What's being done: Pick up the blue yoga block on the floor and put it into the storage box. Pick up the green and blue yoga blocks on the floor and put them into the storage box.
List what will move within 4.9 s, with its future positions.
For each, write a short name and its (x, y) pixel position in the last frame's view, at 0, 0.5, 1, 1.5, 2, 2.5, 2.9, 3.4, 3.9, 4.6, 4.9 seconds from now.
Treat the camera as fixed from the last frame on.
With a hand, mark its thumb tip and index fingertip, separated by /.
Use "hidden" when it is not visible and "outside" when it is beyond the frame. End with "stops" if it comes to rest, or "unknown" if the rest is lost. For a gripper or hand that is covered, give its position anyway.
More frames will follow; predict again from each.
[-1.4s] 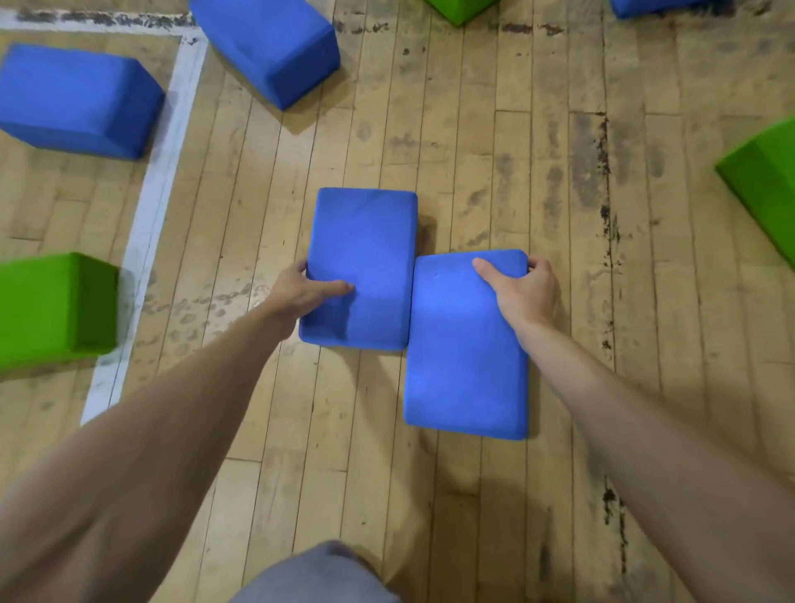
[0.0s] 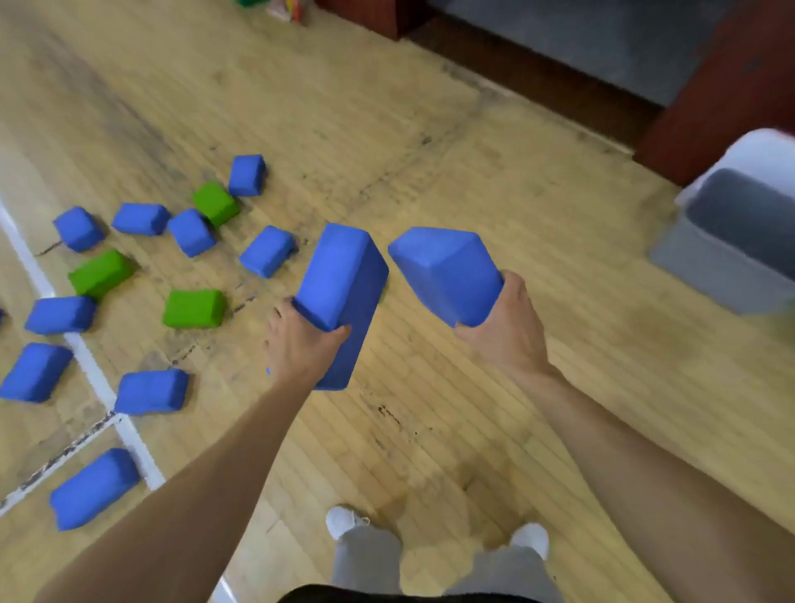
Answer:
blue yoga block: (338, 302) outside outside outside outside (733, 208) (755, 198) hidden hidden hidden hidden
blue yoga block: (447, 274) outside outside outside outside outside outside outside hidden hidden hidden
left hand: (348, 325)/(293, 304) outside/(756, 227) outside outside outside (741, 211)/(718, 202) (741, 196)/(735, 199) outside (697, 159)/(679, 174) (461, 233)/(453, 245) (378, 187)/(376, 198)
right hand: (456, 324)/(497, 277) outside outside outside outside (764, 216)/(774, 234) (776, 218)/(770, 223) outside (727, 123)/(707, 129) (478, 180)/(467, 185) (405, 149)/(400, 154)

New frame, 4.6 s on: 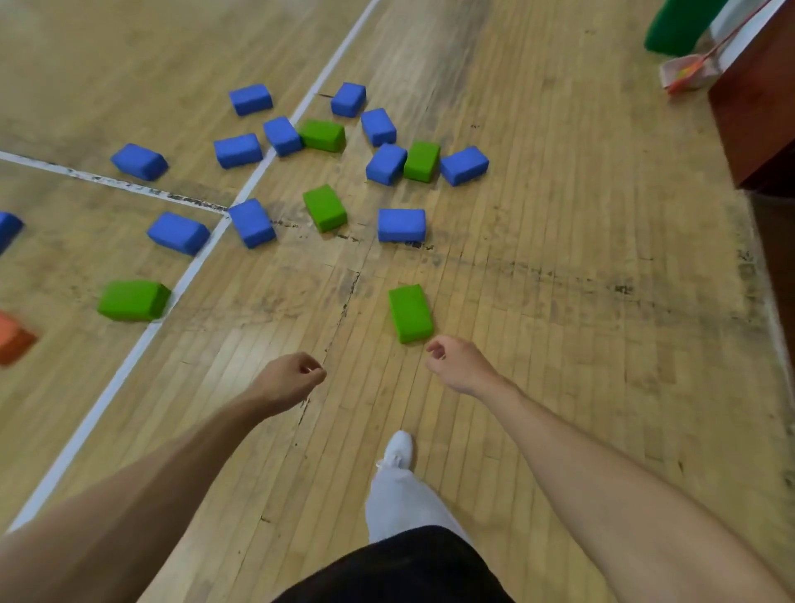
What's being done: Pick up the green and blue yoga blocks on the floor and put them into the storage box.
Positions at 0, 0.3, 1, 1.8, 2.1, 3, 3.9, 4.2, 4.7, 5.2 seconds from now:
green yoga block: (411, 312) (411, 312) (411, 312) (404, 297) (386, 262) (370, 250) (382, 166) (398, 140) (559, 209) outside
blue yoga block: (401, 225) (401, 225) (401, 225) (401, 225) (401, 225) (402, 225) (446, 172) (463, 149) (668, 280) outside
left hand: (325, 370)/(322, 370) (362, 264)/(361, 270) (394, 256)/(393, 261) (403, 286)/(391, 279) (391, 253)/(376, 258) (378, 249)/(358, 246) (388, 162)/(360, 159) (403, 142)/(374, 134) (558, 232)/(546, 178) outside
right hand: (427, 358)/(426, 350) (438, 264)/(439, 264) (435, 256)/(436, 258) (418, 289)/(427, 292) (400, 256)/(400, 262) (410, 226)/(419, 235) (441, 171)/(466, 165) (455, 156)/(492, 151) (625, 302)/(718, 333) outside

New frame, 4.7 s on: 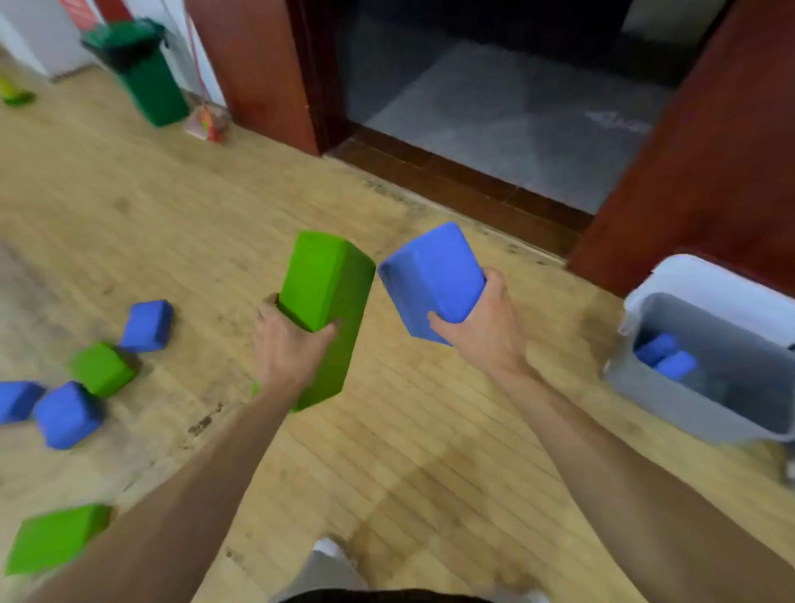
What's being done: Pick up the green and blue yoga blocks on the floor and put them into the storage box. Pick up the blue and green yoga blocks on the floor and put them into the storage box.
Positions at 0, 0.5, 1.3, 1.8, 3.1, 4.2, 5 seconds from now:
green yoga block: (323, 315) outside outside (782, 317) outside hidden hidden
blue yoga block: (432, 280) outside outside outside outside hidden hidden
left hand: (337, 322)/(275, 299) outside/(717, 294) outside/(786, 243) (771, 317)/(732, 311) (768, 281)/(764, 289) outside outside
right hand: (430, 313)/(476, 271) outside outside outside outside (422, 465)/(430, 470) (97, 484)/(111, 483)

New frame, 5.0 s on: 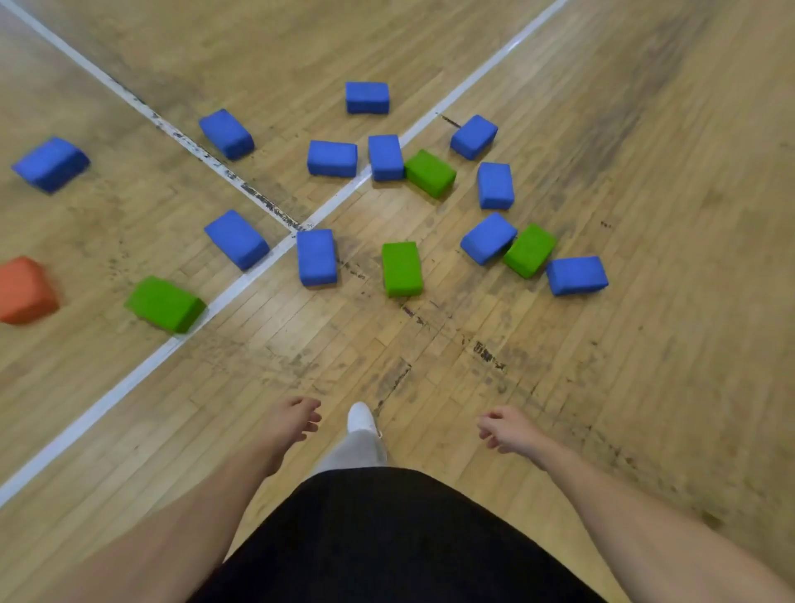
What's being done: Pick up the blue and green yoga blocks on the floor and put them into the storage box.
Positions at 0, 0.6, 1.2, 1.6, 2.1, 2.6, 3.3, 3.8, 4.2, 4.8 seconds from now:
blue yoga block: (317, 256) (317, 256) (317, 256) (317, 256) (320, 253) (357, 242) (353, 242) (344, 238) (350, 178) (325, 124)
green yoga block: (401, 269) (401, 269) (401, 269) (401, 269) (401, 269) (401, 269) (385, 274) (378, 267) (402, 216) (394, 183)
left hand: (311, 400)/(319, 406) (290, 237)/(294, 245) (307, 212)/(311, 218) (303, 257)/(300, 258) (320, 257)/(307, 254) (360, 247)/(343, 237) (355, 244)/(338, 236) (350, 241)/(332, 229) (351, 179)/(334, 159) (320, 121)/(307, 98)
right hand: (477, 419)/(477, 427) (408, 243)/(407, 251) (346, 221)/(347, 227) (331, 257)/(333, 260) (331, 268)/(338, 266) (390, 255)/(397, 250) (385, 278)/(392, 276) (371, 266)/(394, 263) (396, 208)/(429, 210) (374, 171)/(429, 186)

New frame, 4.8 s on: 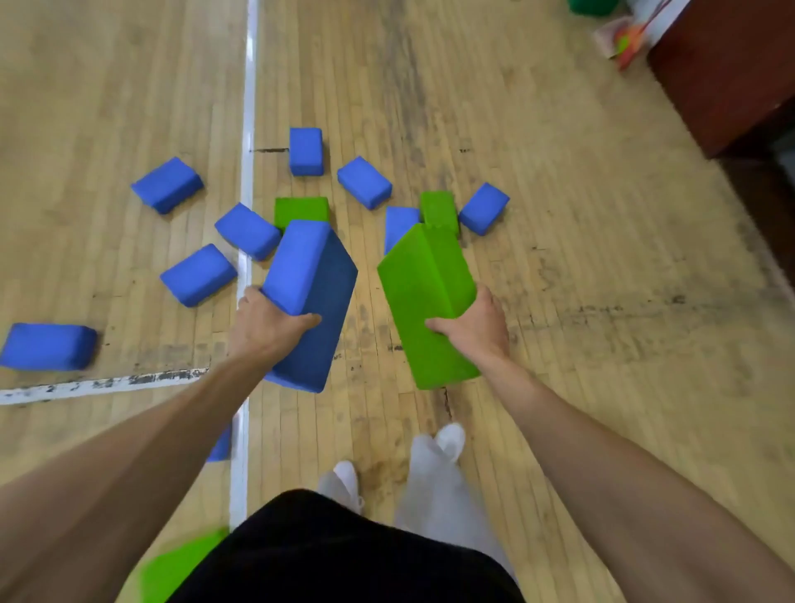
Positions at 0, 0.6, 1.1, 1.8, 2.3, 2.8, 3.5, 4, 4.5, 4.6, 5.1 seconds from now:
blue yoga block: (308, 305) (599, 466) outside outside outside outside outside outside stops
green yoga block: (430, 306) (678, 507) outside outside outside outside outside outside stops
left hand: (321, 314)/(268, 298) (625, 514)/(582, 446) outside outside outside outside outside outside outside outside outside
right hand: (423, 320)/(472, 287) outside outside outside outside outside outside outside outside outside outside

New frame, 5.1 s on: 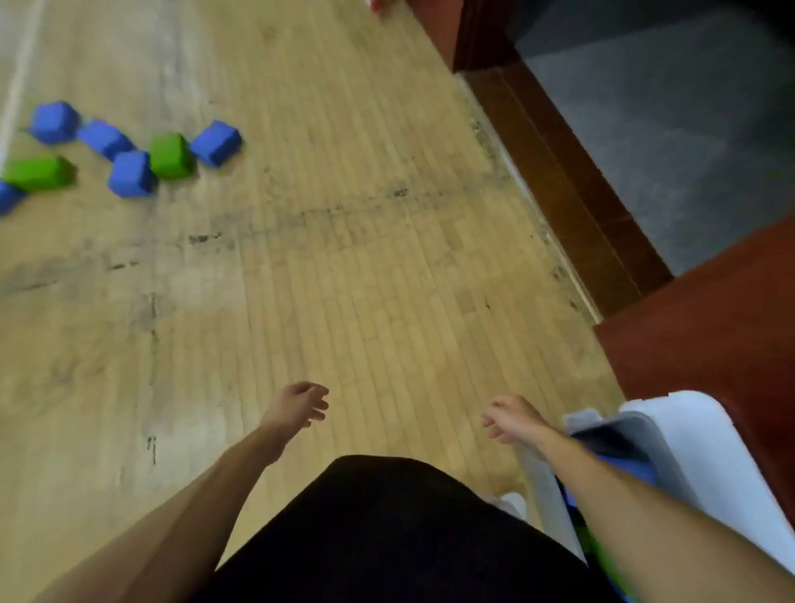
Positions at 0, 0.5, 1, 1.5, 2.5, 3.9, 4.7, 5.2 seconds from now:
blue yoga block: (132, 173) (132, 173) (132, 173) (132, 173) (132, 173) (133, 164) (119, 153) outside
green yoga block: (171, 155) (171, 155) (171, 155) (171, 155) (171, 155) (177, 156) (161, 152) (56, 49)
left hand: (320, 387)/(330, 393) (84, 441)/(103, 439) outside outside outside (131, 160)/(115, 164) (121, 147)/(106, 154) outside
right hand: (483, 410)/(482, 414) (247, 312)/(251, 318) (142, 208)/(146, 217) (113, 136)/(123, 145) (92, 24)/(87, 21) (171, 153)/(184, 149) (140, 142)/(167, 149) (31, 40)/(62, 22)

